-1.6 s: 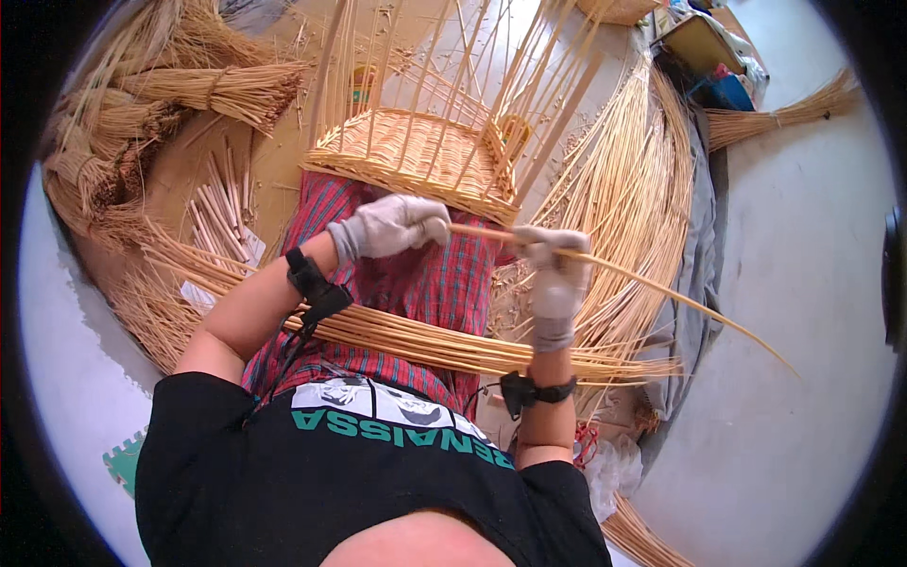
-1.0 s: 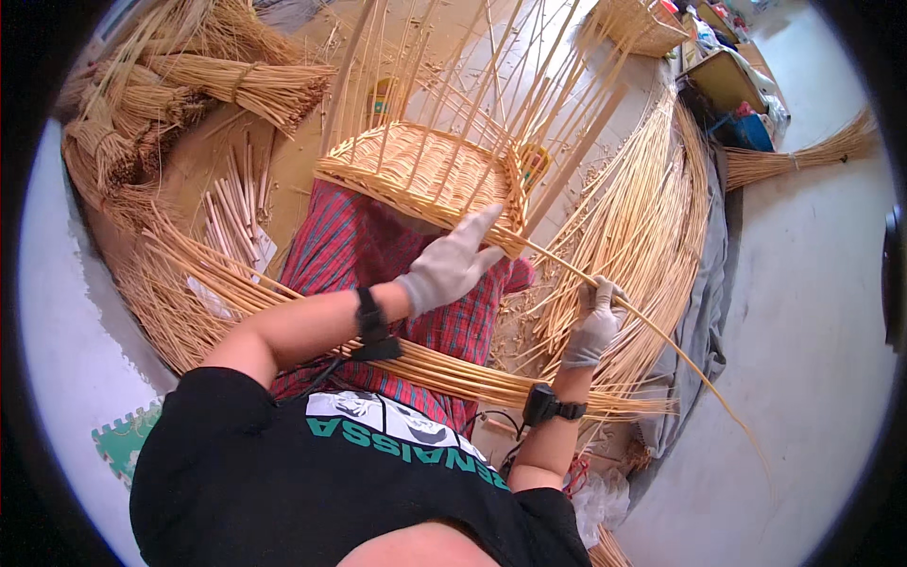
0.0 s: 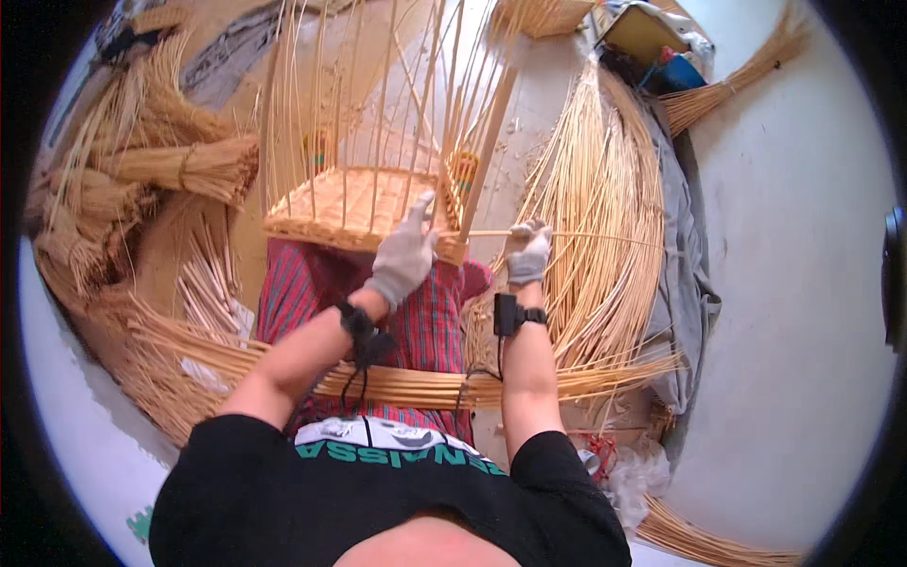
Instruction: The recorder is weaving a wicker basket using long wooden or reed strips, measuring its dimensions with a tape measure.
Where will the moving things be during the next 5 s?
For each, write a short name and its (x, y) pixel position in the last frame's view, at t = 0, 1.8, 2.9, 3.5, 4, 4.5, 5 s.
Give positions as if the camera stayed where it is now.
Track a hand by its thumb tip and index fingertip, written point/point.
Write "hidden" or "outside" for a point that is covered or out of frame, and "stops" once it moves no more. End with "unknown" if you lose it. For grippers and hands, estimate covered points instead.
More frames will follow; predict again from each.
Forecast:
small bunch of long reeds: (404, 387) (404, 387) (404, 387) (404, 387) (404, 387) (329, 373) (392, 382)
long reed strip: (556, 234) (582, 227) (306, 155) (474, 61) (522, 177) hidden hidden
left hand: (444, 236)/(436, 207) (456, 261)/(465, 212) (393, 188)/(384, 200) (478, 98)/(476, 102) (461, 179)/(475, 166) (242, 261)/(251, 250) (361, 253)/(364, 253)
right hand: (554, 229)/(540, 222) (560, 238)/(542, 219) (435, 243)/(462, 229) (447, 214)/(466, 217) (469, 207)/(469, 205) (359, 363)/(360, 360) (428, 272)/(430, 257)

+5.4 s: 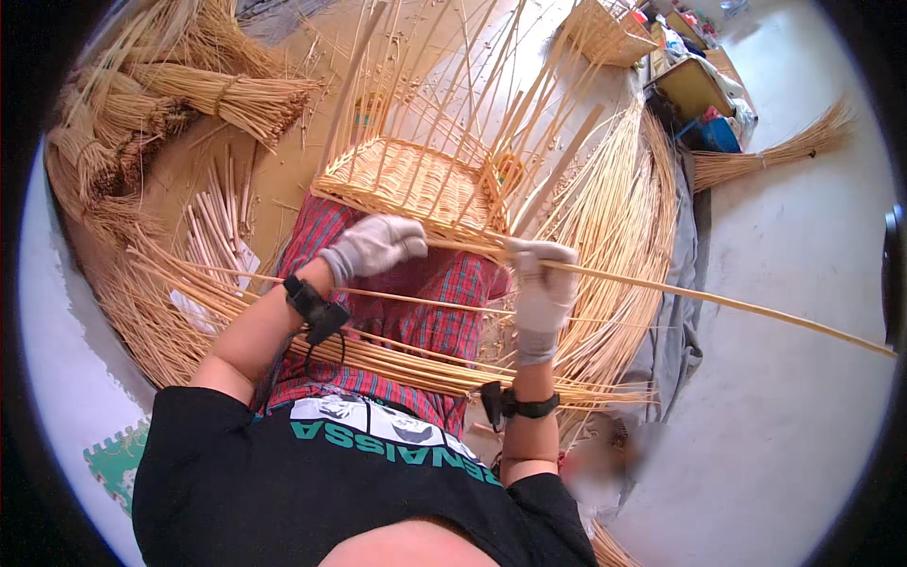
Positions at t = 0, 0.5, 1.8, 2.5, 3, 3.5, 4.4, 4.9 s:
long reed strip: (659, 288) (656, 294) (649, 221) (675, 237) (675, 237) (675, 237) (675, 237) (636, 232)
long reed strip: (425, 302) (425, 302) (425, 302) (529, 284) (600, 270) (706, 297) (696, 258) (695, 261)
left hand: (429, 248)/(417, 252) (406, 194)/(412, 192) (486, 208)/(465, 217) (382, 213)/(382, 212) (400, 184)/(402, 176) (445, 219)/(437, 212) (457, 211)/(443, 220) (489, 198)/(480, 192)
right hand: (513, 254)/(523, 246) (552, 256)/(557, 257) (570, 242)/(536, 241) (503, 251)/(514, 237) (556, 247)/(564, 247) (522, 255)/(519, 254) (558, 245)/(529, 239) (554, 235)/(565, 235)

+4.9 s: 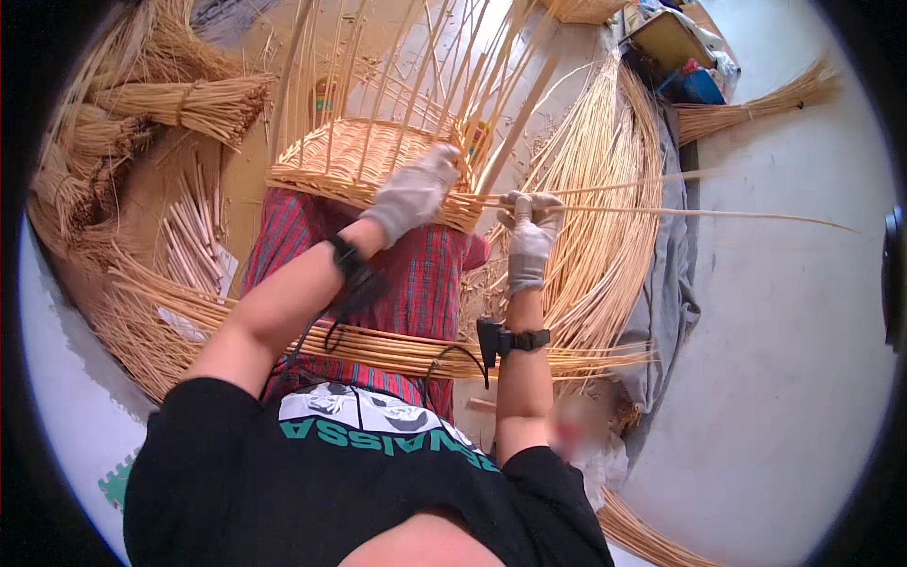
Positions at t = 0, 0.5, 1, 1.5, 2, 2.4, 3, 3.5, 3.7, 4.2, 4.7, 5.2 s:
small bunch of long reeds: (390, 350) (390, 350) (390, 350) (390, 350) (390, 350) (390, 350) (390, 350) (421, 356) (425, 359) (457, 285) (404, 307) (414, 354)
long reed strip: (609, 186) (596, 181) (581, 176) stops
long reed strip: (673, 213) (614, 195) stops
left hand: (447, 166)/(440, 161) (472, 186)/(459, 200) (419, 191)/(441, 170) (414, 210)/(415, 188) (387, 203)/(407, 177) (299, 116)/(299, 103) (271, 114)/(293, 131) (367, 337)/(366, 328) (359, 366)/(360, 338) (368, 304)/(364, 295) (321, 319)/(314, 297) (340, 357)/(343, 355)
right hand: (523, 197)/(535, 196) (525, 165)/(539, 163) (435, 140)/(438, 140) (431, 126)/(420, 131) (403, 127)/(397, 137) (511, 133)/(539, 128) (489, 168)/(507, 157) (520, 400)/(532, 395) (531, 415)/(538, 411) (447, 385)/(444, 388) (404, 346)/(402, 335) (417, 358)/(418, 352)

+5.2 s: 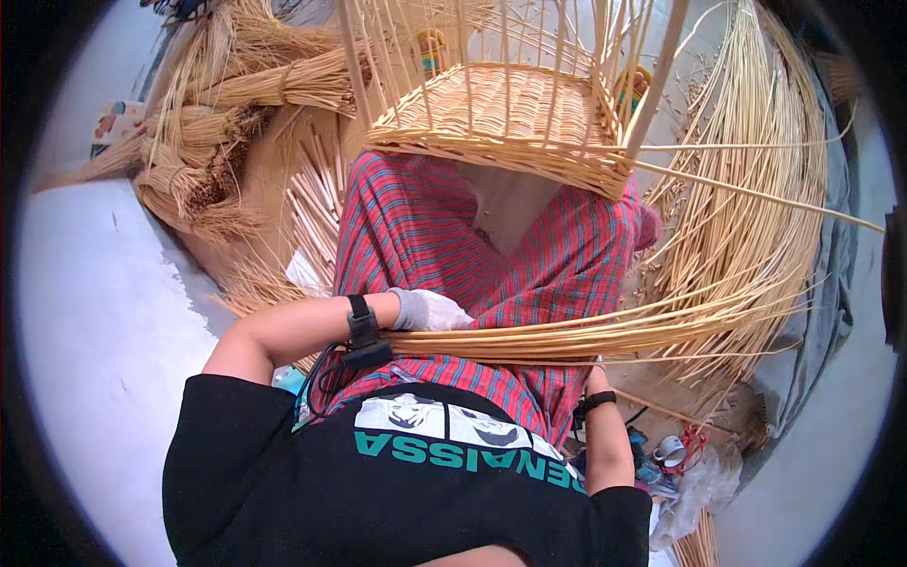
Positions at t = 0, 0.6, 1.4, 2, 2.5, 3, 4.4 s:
unfinished wicker basket with upright stakes: (499, 116) (499, 116) (499, 116) (514, 109) outside (517, 4) (518, 89)
small bunch of long reeds: (546, 340) (572, 301) (559, 268) (513, 298) (517, 300) (525, 302) (617, 301)
left hand: (458, 337)/(464, 334) (458, 326)/(460, 325) (447, 296)/(455, 300) (448, 165)/(471, 120) outside (420, 7)/outside (474, 142)/(506, 109)
right hand: (555, 336)/(558, 328) (491, 423)/(493, 420) (490, 372)/(489, 368) (607, 371)/(605, 373) (540, 364)/(539, 356) (536, 373)/(536, 360) (461, 169)/(461, 152)

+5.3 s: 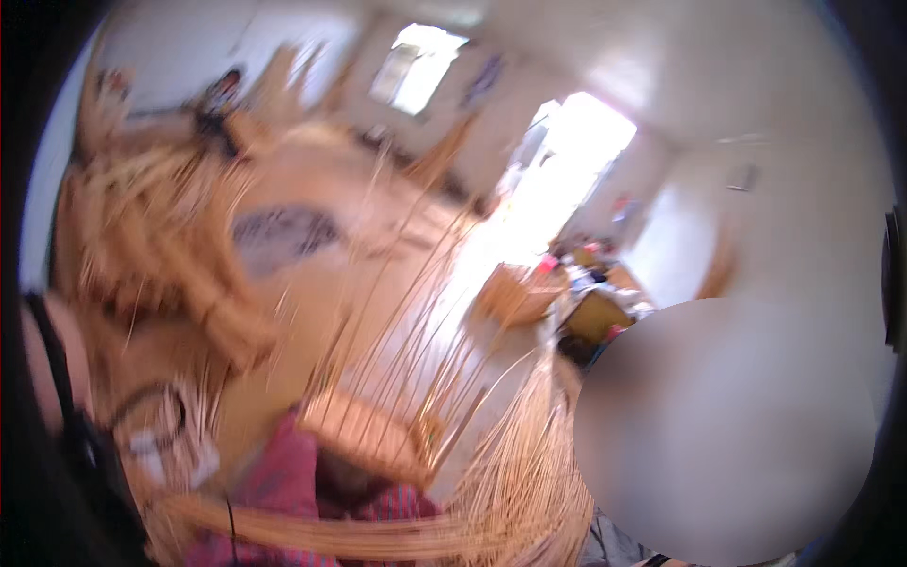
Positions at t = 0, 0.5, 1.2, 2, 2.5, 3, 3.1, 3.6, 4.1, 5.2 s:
long reed strip: hidden hidden hidden hidden hidden hidden hidden hidden (515, 451) (269, 410)
measuring tape strip: hidden hidden hidden (433, 354) (385, 337) (409, 350) (410, 350) (399, 381) hidden hidden
left hand: (336, 460)/(375, 441) (390, 460)/(423, 448) (314, 370)/(343, 343) (335, 313)/(337, 305) (341, 306)/(349, 305) (335, 306)/(340, 305) (334, 306)/(339, 305) (323, 337)/(324, 327) (417, 481)/(431, 448) (380, 442)/(386, 437)
right hand: (554, 477)/(566, 446) (550, 467)/(574, 426) (412, 469)/(440, 423) (467, 394)/(470, 397) (426, 355)/(433, 361) (483, 385)/(482, 378) (481, 384)/(479, 378) (443, 444)/(451, 433) (478, 464)/(480, 452) (416, 444)/(431, 427)

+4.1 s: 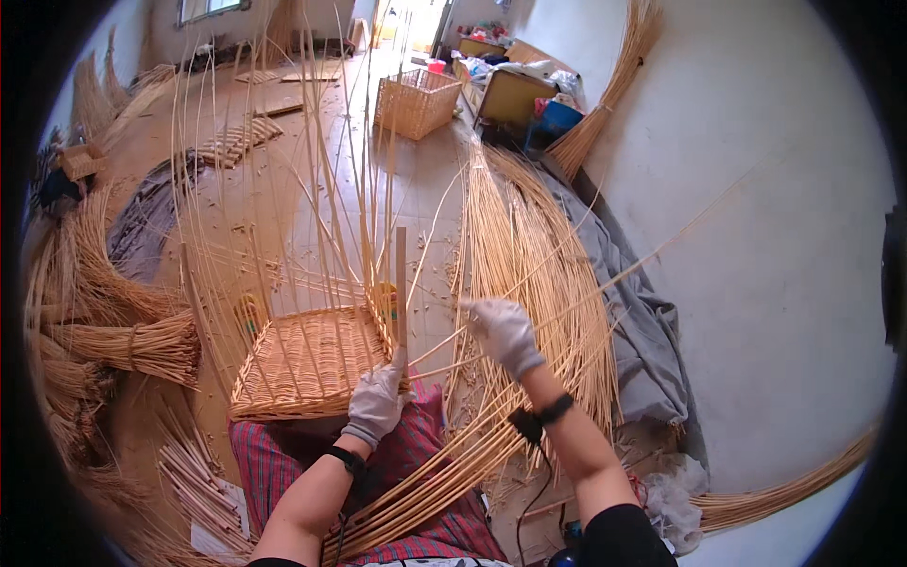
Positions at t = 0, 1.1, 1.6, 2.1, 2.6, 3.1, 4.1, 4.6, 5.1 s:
small bunch of long reeds: (439, 479) (439, 479) (439, 479) (439, 479) (439, 479) (439, 479) (439, 479) (439, 479) (422, 523)
long reed strip: (503, 295) (218, 434) hidden hidden hidden hidden hidden hidden hidden
left hand: (410, 392)/(400, 344) (339, 377)/(343, 364) (414, 287)/(381, 261) (206, 364)/(233, 370) (201, 374)/(242, 387) (201, 377)/(246, 386) (203, 383)/(242, 385) (213, 383)/(240, 386) (239, 460)/(245, 454)
right hand: (466, 334)/(461, 316) (375, 366)/(379, 331) (392, 356)/(414, 356) (398, 347)/(420, 348) (404, 345)/(425, 343) (284, 406)/(273, 384) (340, 340)/(356, 327) (331, 378)/(334, 359) (409, 530)/(396, 520)

